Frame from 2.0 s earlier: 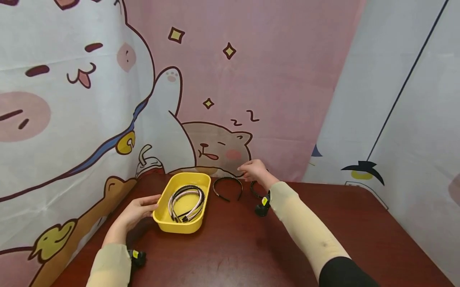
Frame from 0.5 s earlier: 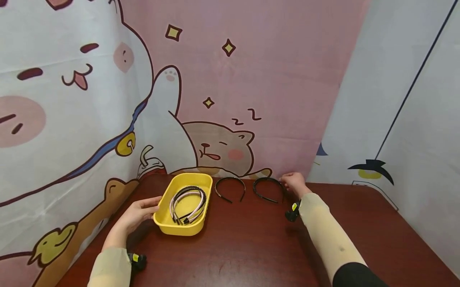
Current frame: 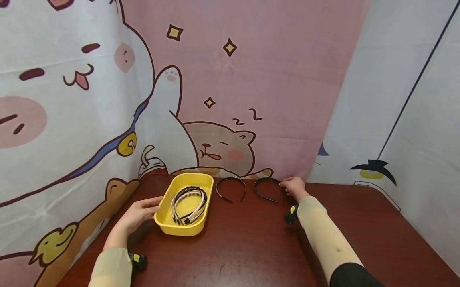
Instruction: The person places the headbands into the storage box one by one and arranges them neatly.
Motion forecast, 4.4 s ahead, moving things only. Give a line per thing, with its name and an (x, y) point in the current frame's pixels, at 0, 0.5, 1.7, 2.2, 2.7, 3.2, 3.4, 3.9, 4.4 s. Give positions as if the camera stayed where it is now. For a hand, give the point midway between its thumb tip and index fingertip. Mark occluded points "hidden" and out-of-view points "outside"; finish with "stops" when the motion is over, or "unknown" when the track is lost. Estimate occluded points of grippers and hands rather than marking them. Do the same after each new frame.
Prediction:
right hand: (287, 184) (287, 187) (290, 191) (288, 192) (287, 193) (287, 193) (289, 192) (294, 189) (294, 188)

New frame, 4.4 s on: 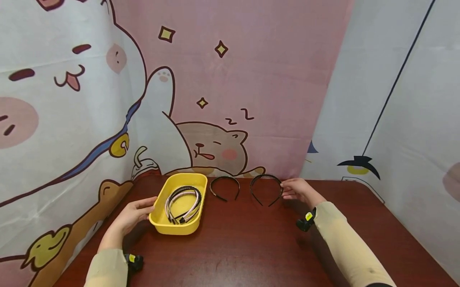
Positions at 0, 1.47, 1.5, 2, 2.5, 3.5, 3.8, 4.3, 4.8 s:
black toothed headband: (266, 190) (263, 190) (263, 190) (260, 189) (257, 189) (245, 189) (241, 190) (234, 190) (230, 189)
right hand: (285, 185) (284, 187) (283, 187) (281, 187) (277, 185) (265, 185) (261, 184) (255, 184) (251, 184)

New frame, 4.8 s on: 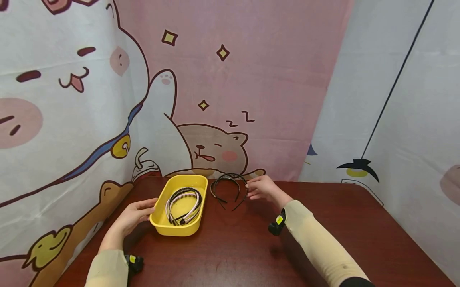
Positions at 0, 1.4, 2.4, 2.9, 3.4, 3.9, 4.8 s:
black toothed headband: (231, 191) (215, 188) (201, 189) (193, 191) (187, 192) (183, 196) (184, 201)
right hand: (251, 186) (235, 182) (222, 183) (214, 185) (207, 185) (203, 187) (201, 192)

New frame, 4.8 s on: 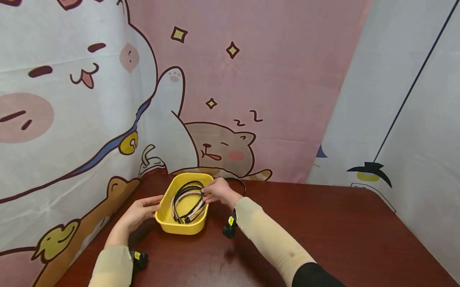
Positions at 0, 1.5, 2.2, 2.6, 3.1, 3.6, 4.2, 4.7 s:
right hand: (207, 191) (240, 172) (250, 181) (250, 183) (247, 185) (247, 188) (249, 189) (252, 190)

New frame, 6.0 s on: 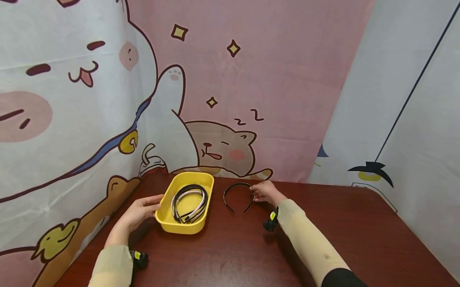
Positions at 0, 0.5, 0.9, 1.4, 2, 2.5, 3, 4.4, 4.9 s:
thin black headband: (239, 197) (240, 196) (243, 192) (244, 188) (244, 188) (242, 188) (235, 187) (212, 185) (202, 185)
right hand: (256, 190) (258, 189) (262, 185) (263, 183) (264, 183) (262, 182) (254, 181) (231, 179) (222, 181)

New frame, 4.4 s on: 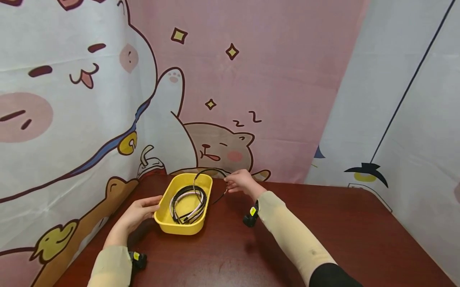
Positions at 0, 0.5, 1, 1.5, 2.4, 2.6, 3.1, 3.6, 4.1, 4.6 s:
thin black headband: (211, 186) (201, 186) (194, 189) (188, 195) (186, 199) (186, 199) (187, 200) stops
right hand: (230, 180) (221, 182) (214, 183) (208, 187) (205, 191) (206, 191) (206, 191) (207, 190) (220, 186) (244, 189)

